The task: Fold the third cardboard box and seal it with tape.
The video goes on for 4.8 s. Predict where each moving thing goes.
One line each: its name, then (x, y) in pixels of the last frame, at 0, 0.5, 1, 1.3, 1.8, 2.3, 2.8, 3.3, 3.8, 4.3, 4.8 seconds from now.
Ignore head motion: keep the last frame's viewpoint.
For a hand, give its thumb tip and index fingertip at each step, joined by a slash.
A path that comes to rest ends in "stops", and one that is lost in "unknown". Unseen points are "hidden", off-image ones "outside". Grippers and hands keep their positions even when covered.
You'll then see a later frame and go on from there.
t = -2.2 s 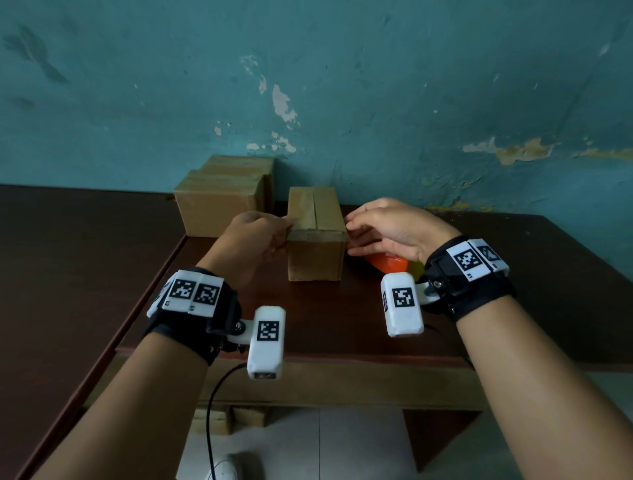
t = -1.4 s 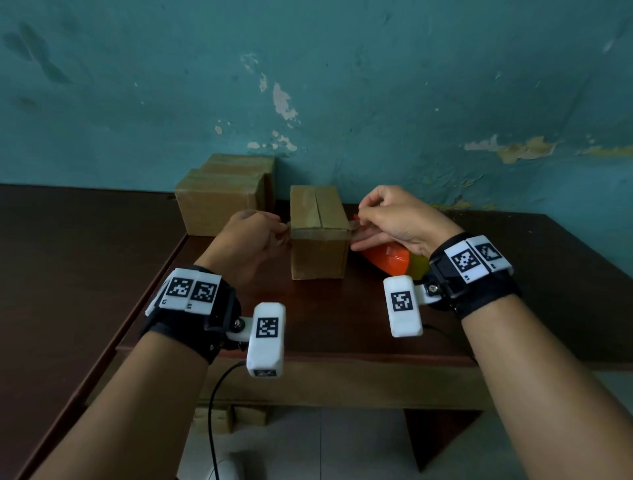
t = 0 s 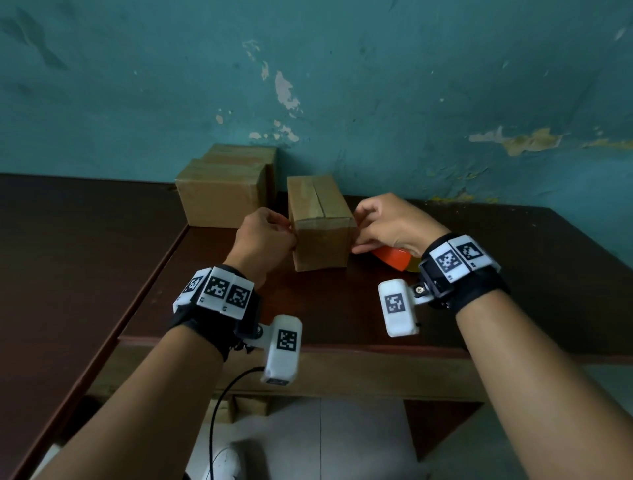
left hand: (293, 233)/(288, 218) (287, 229)/(287, 200) (296, 234)/(305, 197) (298, 234)/(304, 197) (307, 234)/(305, 198) (312, 234)/(305, 201) (308, 226)/(304, 201) (306, 227)/(305, 200) (300, 210)/(306, 204) (319, 222)/(305, 203) (318, 228)/(306, 201)
right hand: (360, 244)/(350, 232) (369, 226)/(355, 206) (354, 236)/(342, 204) (354, 234)/(344, 204) (353, 235)/(344, 205) (345, 233)/(341, 206) (345, 228)/(340, 206) (346, 231)/(341, 207) (347, 204)/(344, 209) (335, 220)/(341, 207) (334, 232)/(338, 206)

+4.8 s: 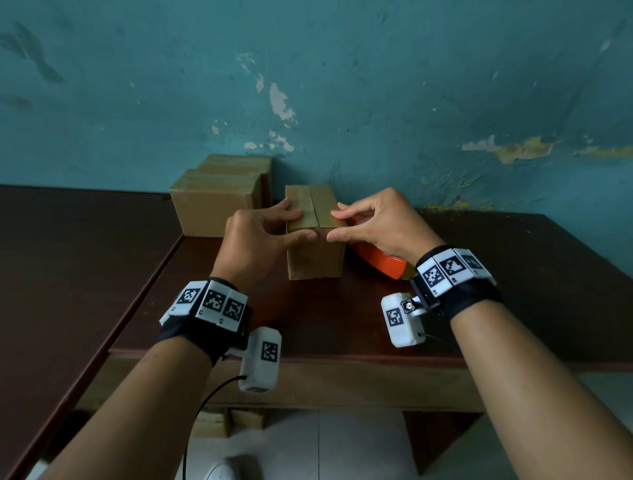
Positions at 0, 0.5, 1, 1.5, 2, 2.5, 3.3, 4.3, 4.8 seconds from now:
small brown cardboard box: (315, 233) (315, 233) (314, 232) (315, 232) (316, 232) (304, 236) (303, 239) (278, 245) (224, 245)
left hand: (312, 237)/(300, 210) (317, 237)/(301, 214) (314, 242)/(300, 215) (301, 253)/(301, 216) (296, 241)/(304, 211) (268, 217)/(282, 195) (260, 230)/(270, 198) (224, 233)/(244, 203) (174, 233)/(192, 205)
right hand: (328, 240)/(332, 215) (335, 240)/(333, 215) (323, 243)/(329, 215) (341, 245)/(337, 217) (320, 232)/(328, 210) (301, 237)/(316, 212) (327, 235)/(321, 200) (304, 240)/(296, 203) (249, 240)/(243, 205)

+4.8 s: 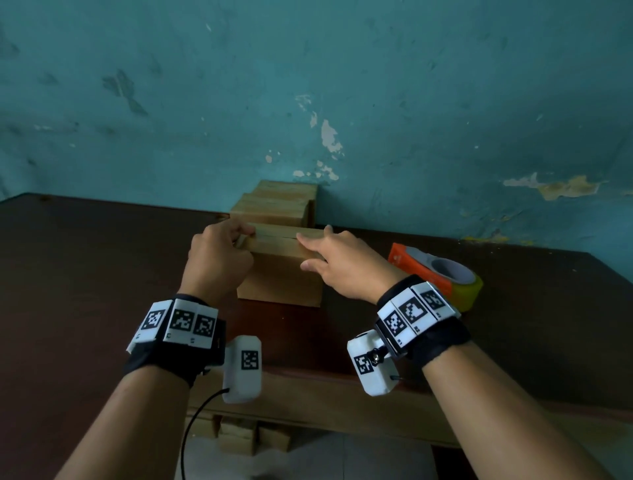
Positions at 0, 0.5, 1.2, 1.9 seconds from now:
small brown cardboard box: (281, 265) (251, 260) (257, 253) (261, 253)
left hand: (238, 252)/(255, 228) (213, 244)/(226, 222) (216, 243)/(231, 212) (231, 248)/(237, 204)
right hand: (305, 263)/(299, 230) (271, 258)/(269, 226) (274, 248)/(275, 216) (266, 250)/(290, 202)

